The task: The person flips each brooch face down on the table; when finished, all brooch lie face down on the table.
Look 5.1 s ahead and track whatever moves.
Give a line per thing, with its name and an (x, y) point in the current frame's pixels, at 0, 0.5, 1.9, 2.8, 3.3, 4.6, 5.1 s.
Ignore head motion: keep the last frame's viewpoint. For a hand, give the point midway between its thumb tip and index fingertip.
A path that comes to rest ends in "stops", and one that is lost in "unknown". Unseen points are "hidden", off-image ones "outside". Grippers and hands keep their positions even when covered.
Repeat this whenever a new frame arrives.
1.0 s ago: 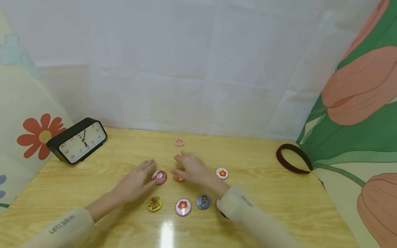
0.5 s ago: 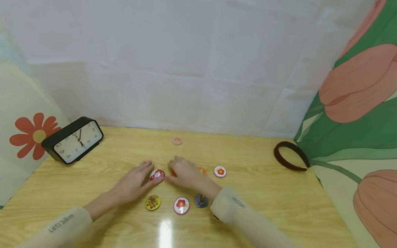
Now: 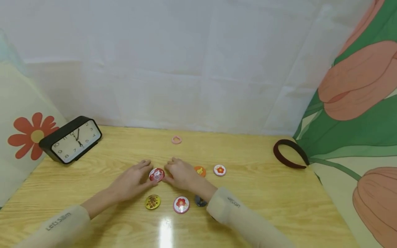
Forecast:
red and white patterned round brooch: (156, 175) (157, 176) (158, 155) (158, 152) (158, 153) (156, 168) (157, 168)
left hand: (144, 172) (145, 174) (143, 155) (144, 153) (145, 154) (141, 167) (143, 167)
right hand: (152, 173) (150, 173) (150, 155) (150, 152) (148, 155) (148, 166) (147, 168)

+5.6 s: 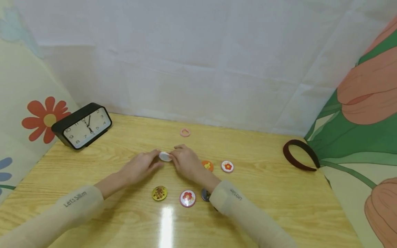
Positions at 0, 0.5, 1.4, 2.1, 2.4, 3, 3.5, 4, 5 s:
left hand: (151, 159) (152, 151) (152, 157) (151, 160) (152, 161) (166, 150) (170, 159) stops
right hand: (157, 155) (159, 150) (157, 158) (155, 161) (156, 160) (172, 152) (179, 157) (177, 159) (176, 162)

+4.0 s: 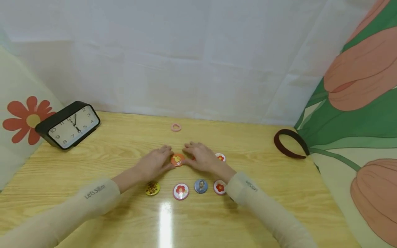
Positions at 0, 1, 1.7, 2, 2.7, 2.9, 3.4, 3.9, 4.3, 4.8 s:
orange round brooch: (177, 160) (177, 158) (178, 157) (178, 157) (178, 148) (179, 144) (178, 136) (177, 131) (179, 135) (179, 136)
left hand: (163, 158) (162, 157) (164, 156) (164, 155) (164, 148) (164, 143) (164, 136) stops
right hand: (169, 155) (168, 157) (169, 157) (167, 157) (168, 148) (168, 144) (167, 137) (168, 133) stops

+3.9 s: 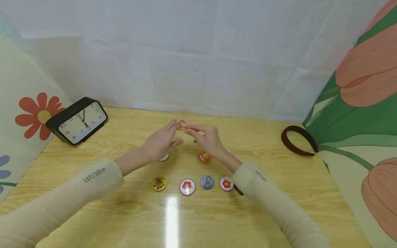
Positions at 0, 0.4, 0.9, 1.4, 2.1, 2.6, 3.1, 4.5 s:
orange round brooch: (183, 128) (185, 132) (185, 132) (183, 135) (183, 146) (183, 150) (183, 151) hidden
left hand: (171, 132) (171, 131) (171, 131) (170, 134) (165, 144) (166, 146) (172, 147) (183, 151)
right hand: (174, 129) (175, 130) (174, 127) (171, 134) (171, 147) (171, 150) (174, 146) (191, 151)

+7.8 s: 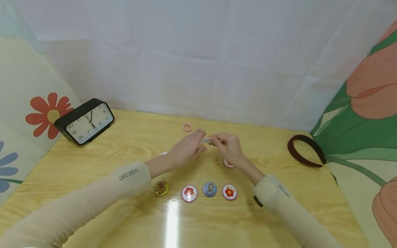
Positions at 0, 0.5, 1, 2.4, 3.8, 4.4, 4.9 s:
orange round brooch: (206, 140) (206, 143) (204, 147) (204, 156) hidden hidden hidden
left hand: (193, 139) (192, 141) (189, 144) (191, 152) (210, 151) (207, 156) (210, 156)
right hand: (197, 138) (196, 139) (193, 144) (194, 155) (212, 153) (214, 159) (219, 160)

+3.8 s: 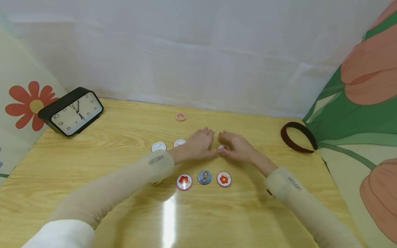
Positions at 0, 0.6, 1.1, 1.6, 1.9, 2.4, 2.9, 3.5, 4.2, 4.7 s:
white round brooch with red flower: (223, 149) (223, 149) (224, 149) (222, 148) (222, 149) (222, 149) (222, 142) (222, 129) (224, 122) (221, 125)
left hand: (204, 142) (201, 146) (204, 147) (207, 150) (207, 149) (207, 149) (209, 144) (208, 130) (210, 125) (208, 123)
right hand: (206, 143) (208, 149) (213, 150) (211, 150) (211, 149) (210, 149) (211, 142) (212, 130) (215, 122) (212, 125)

